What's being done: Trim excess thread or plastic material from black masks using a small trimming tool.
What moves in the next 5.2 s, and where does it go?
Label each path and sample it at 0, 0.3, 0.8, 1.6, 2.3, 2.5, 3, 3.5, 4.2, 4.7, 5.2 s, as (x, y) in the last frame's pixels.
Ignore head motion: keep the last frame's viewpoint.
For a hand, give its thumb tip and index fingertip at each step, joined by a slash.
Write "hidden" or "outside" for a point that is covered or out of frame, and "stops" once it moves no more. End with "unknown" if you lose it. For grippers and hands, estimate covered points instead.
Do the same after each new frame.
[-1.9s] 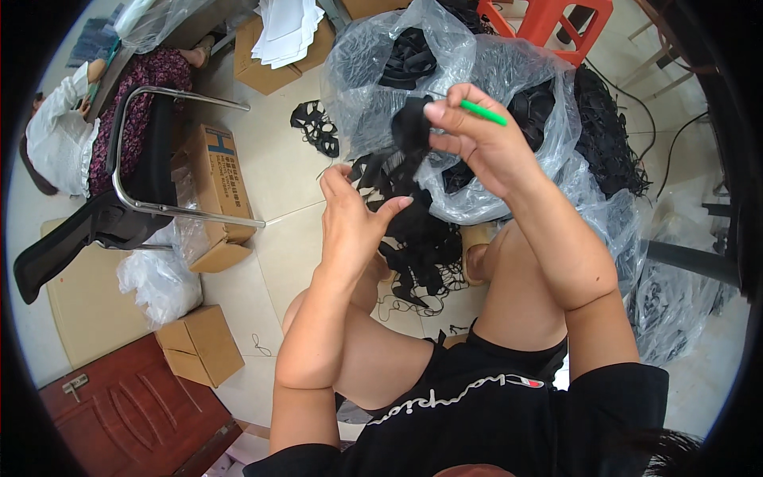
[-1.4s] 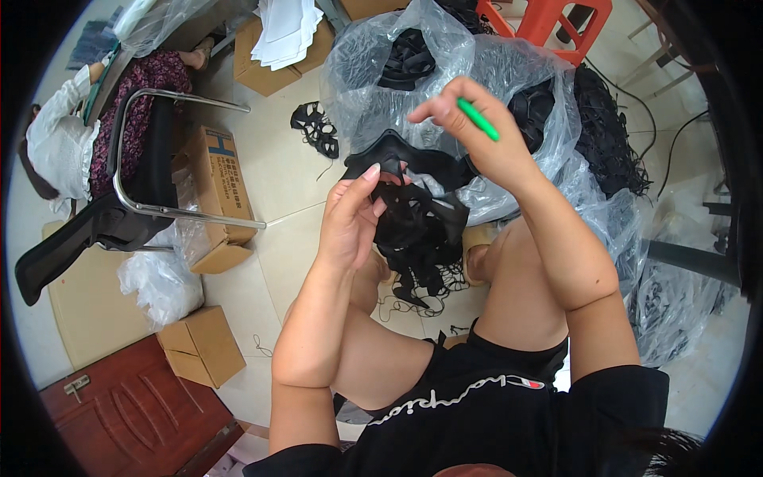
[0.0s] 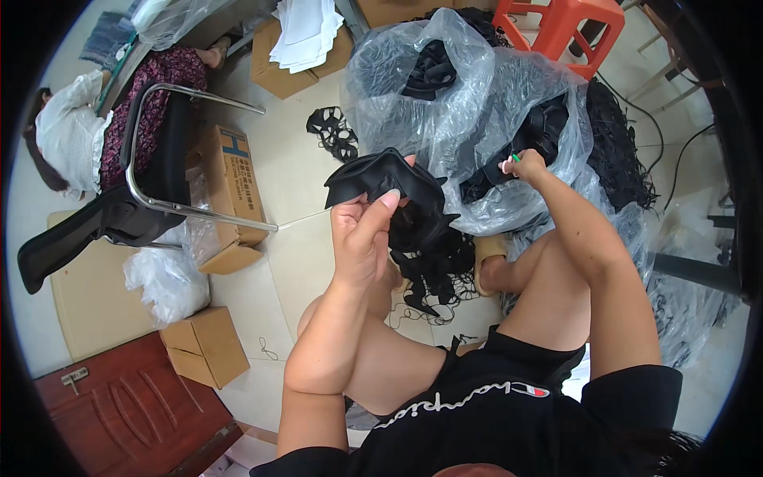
green-handled trimming tool: (515, 157) (511, 128) (473, 193) (473, 197) (474, 195) (474, 194) (502, 200) (483, 161) (497, 161) (476, 194) (478, 195)
small pink scissors: (505, 166) (504, 130) (450, 208) (445, 210) (444, 207) (443, 206) (477, 222) (465, 162) (477, 163) (457, 207) (458, 210)
black rubber mask: (381, 179) (379, 175) (388, 166) (388, 170) (391, 171) (392, 170) (394, 173) (422, 184) (405, 179) (385, 170) (396, 176)
left hand: (394, 195)/(394, 164) (393, 185)/(391, 162) (398, 183)/(394, 163) (405, 183)/(388, 155) (407, 187)/(389, 152) (409, 189)/(392, 153) (398, 192)/(398, 166) (446, 206)/(442, 183) (414, 194)/(415, 174) (401, 194)/(398, 172) (402, 197)/(401, 176)
right hand: (504, 169)/(518, 168) (496, 133)/(489, 128) (454, 223)/(440, 229) (446, 228)/(435, 226) (447, 224)/(435, 222) (447, 224)/(435, 222) (490, 241)/(474, 232) (456, 183)/(456, 163) (466, 180)/(459, 170) (457, 226)/(452, 231) (456, 231)/(452, 233)

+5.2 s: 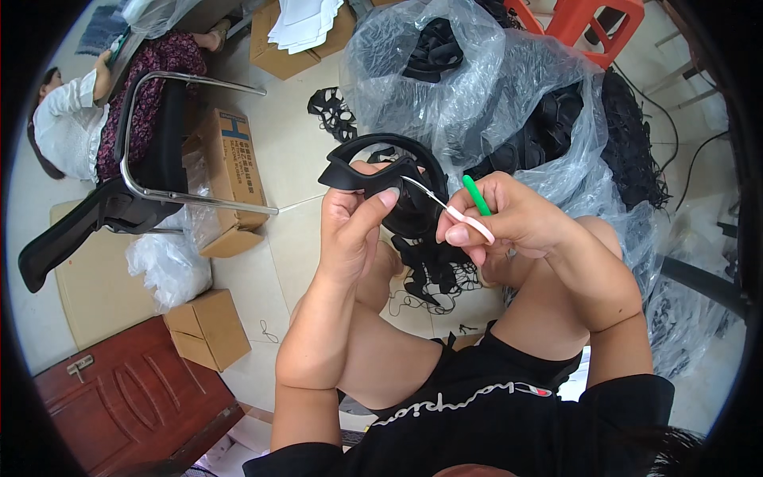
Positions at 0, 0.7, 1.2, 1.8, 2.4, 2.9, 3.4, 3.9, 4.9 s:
green-handled trimming tool: (476, 196) (486, 216) (488, 226) (466, 186) (476, 174) (489, 222) (487, 221) (486, 221) (476, 213)
small pink scissors: (452, 211) (463, 238) (468, 248) (456, 209) (464, 189) (472, 239) (470, 239) (469, 238) (460, 229)
black rubber mask: (384, 172) (401, 198) (415, 211) (425, 209) (430, 213) (415, 206) (412, 202) (413, 203) (410, 187)
left hand: (390, 195)/(389, 171) (393, 229)/(407, 209) (399, 243)/(415, 228) (426, 234)/(440, 209) (433, 228)/(437, 205) (414, 229)/(431, 201) (414, 228)/(426, 199) (418, 230)/(430, 199) (430, 217)/(426, 205)
right hand: (449, 236)/(445, 236) (475, 263)/(463, 259) (481, 272)/(469, 270) (440, 228)/(445, 199) (445, 210)/(452, 189) (477, 277)/(474, 265) unknown

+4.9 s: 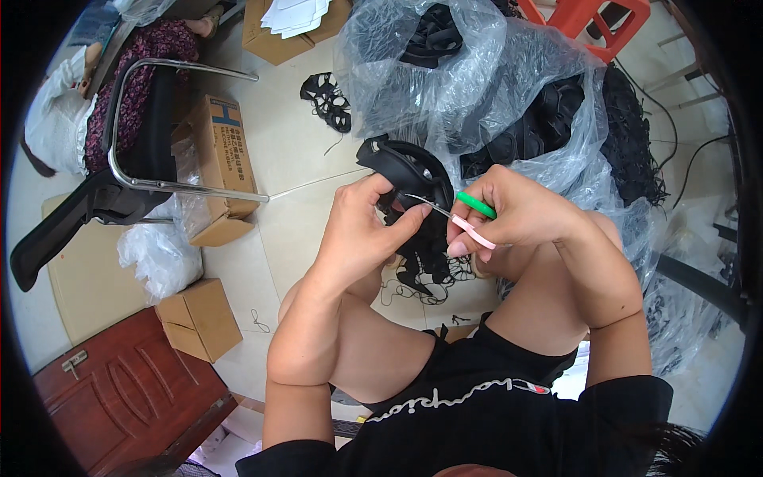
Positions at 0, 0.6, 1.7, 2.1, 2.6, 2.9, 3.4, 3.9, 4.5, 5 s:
green-handled trimming tool: (475, 204) (473, 201) (470, 209) (467, 160) (475, 17) (546, 70) (498, 113) (393, 139) (482, 95) (471, 183)
small pink scissors: (457, 219) (454, 215) (456, 224) (462, 184) (462, 24) (534, 78) (537, 100) (541, 134) stops
black rubber mask: (405, 175) (404, 173) (420, 184) (408, 170) (439, 43) (429, 38) hidden hidden hidden hidden
black rubber mask: hidden hidden hidden hidden (421, 204) (394, 188) (383, 181) (383, 164) (369, 142) (376, 157)
left hand: (425, 207)/(421, 194) (415, 200)/(418, 195) (402, 181)/(429, 200) (393, 170)/(425, 188) (395, 167)/(416, 181) (343, 166)/(350, 142) (295, 182)/(300, 139) (349, 195)/(319, 153) (349, 162)/(353, 149) (385, 166)/(385, 147)
right hand: (464, 244)/(456, 242) (454, 244)/(453, 237) (460, 242)/(460, 240) (453, 180)/(440, 162) (448, 25)/(472, 21) (526, 79)/(551, 83) (496, 142)/(490, 118) (402, 157)/(388, 136) (472, 83)/(446, 130) (421, 172)/(417, 157)

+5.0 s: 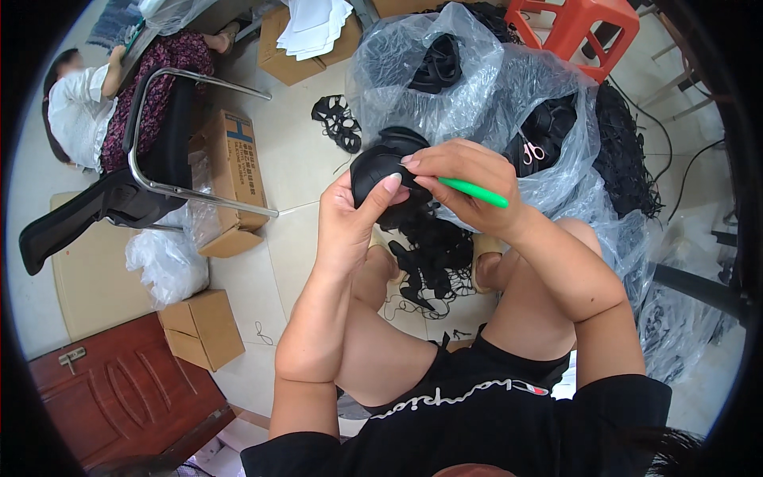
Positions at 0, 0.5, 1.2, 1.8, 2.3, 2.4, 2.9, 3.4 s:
green-handled trimming tool: (467, 190) (447, 199) (493, 127) (473, 155) (467, 207) (456, 211) (437, 206) (473, 183)
black rubber mask: (387, 169) (386, 170) (397, 162) (394, 168) (387, 189) stops
left hand: (395, 176)/(395, 162) (395, 179)/(393, 167) (372, 172)/(382, 159) (349, 154)/(375, 147) (374, 169)/(385, 174) (374, 171)/(387, 178) (380, 179)/(383, 163) (358, 162)/(376, 169)
right hand: (425, 181)/(422, 168) (422, 184)/(414, 169) (468, 109)/(457, 116) (436, 158)/(446, 135) (422, 189)/(425, 181) (420, 195)/(421, 185) (410, 192)/(412, 182) (431, 174)/(427, 165)

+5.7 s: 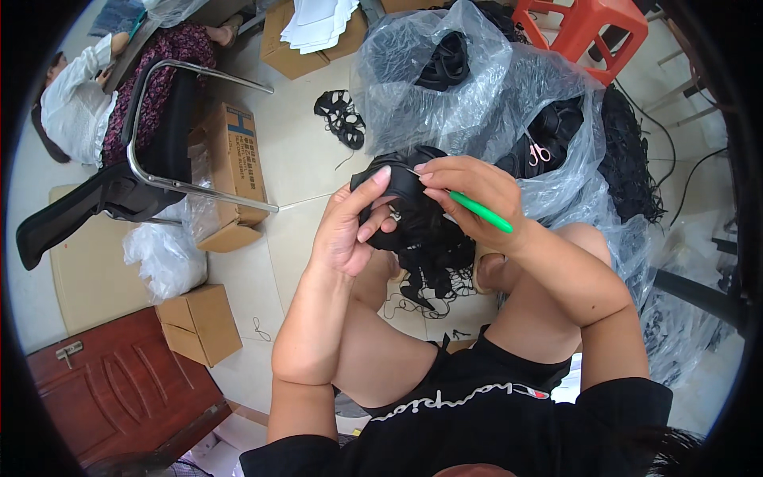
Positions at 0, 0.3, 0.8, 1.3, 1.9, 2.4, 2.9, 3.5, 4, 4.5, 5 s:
green-handled trimming tool: (473, 207) (463, 221) (440, 201) (510, 118) (532, 125) (471, 170) (557, 116) (521, 83) (494, 63) (427, 158) (482, 138)
black rubber mask: (396, 188) (385, 188) (383, 186) (426, 218) (430, 167) (412, 196) (473, 125) (540, 95) (462, 55) (450, 61) hidden
black rubber mask: hidden hidden hidden hidden (378, 165) (391, 171) (403, 176) (397, 181) (389, 202) (367, 200) (413, 171)
left hand: (375, 170)/(384, 185) (374, 169)/(386, 181) (383, 174)/(386, 182) (386, 171)/(420, 159) (316, 155)/(353, 135) (420, 204)/(422, 186) (408, 212)/(423, 178) (328, 184)/(314, 205) (371, 203)/(372, 203) (337, 204)/(337, 213) (420, 225)/(391, 174)
right hand: (432, 194)/(433, 181) (431, 200)/(427, 186) (421, 191)/(418, 179) (473, 122)/(456, 134) (493, 113)/(506, 113) (427, 167)/(450, 170) (507, 90)/(513, 97) (559, 83)/(552, 78) (468, 66)/(481, 60) (391, 179)/(406, 169) (429, 147)/(451, 133)

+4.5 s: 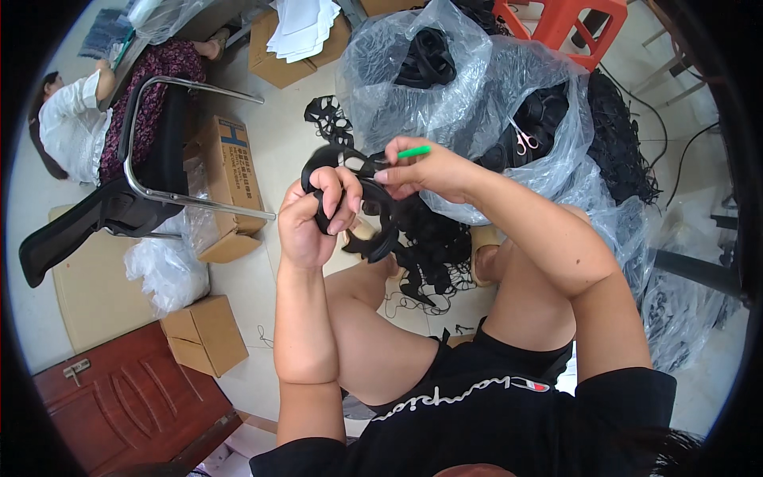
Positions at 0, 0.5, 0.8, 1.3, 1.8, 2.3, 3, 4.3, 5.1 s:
green-handled trimming tool: (411, 153) (459, 127) (475, 112) (439, 134) (445, 132) (439, 181) (417, 170) (488, 93) (442, 139)
black rubber mask: (355, 197) (395, 164) (421, 163) (372, 180) (372, 183) (366, 171) (358, 167) (423, 163) (394, 178)
left hand: (325, 202)/(326, 209) (410, 218)/(380, 172) (445, 219)/(433, 214) (370, 197)/(382, 179) (362, 177)/(372, 169) (365, 165)/(372, 160) (363, 173)/(368, 162) (409, 190)/(421, 186) (399, 176)/(398, 179)
right hand: (378, 175)/(392, 165) (409, 139)/(429, 124) (423, 120)/(443, 109) (400, 147)/(406, 145) (408, 123)/(395, 108) (408, 172)/(409, 160) (403, 171)/(405, 162) (455, 81)/(466, 91) (399, 155)/(418, 143)

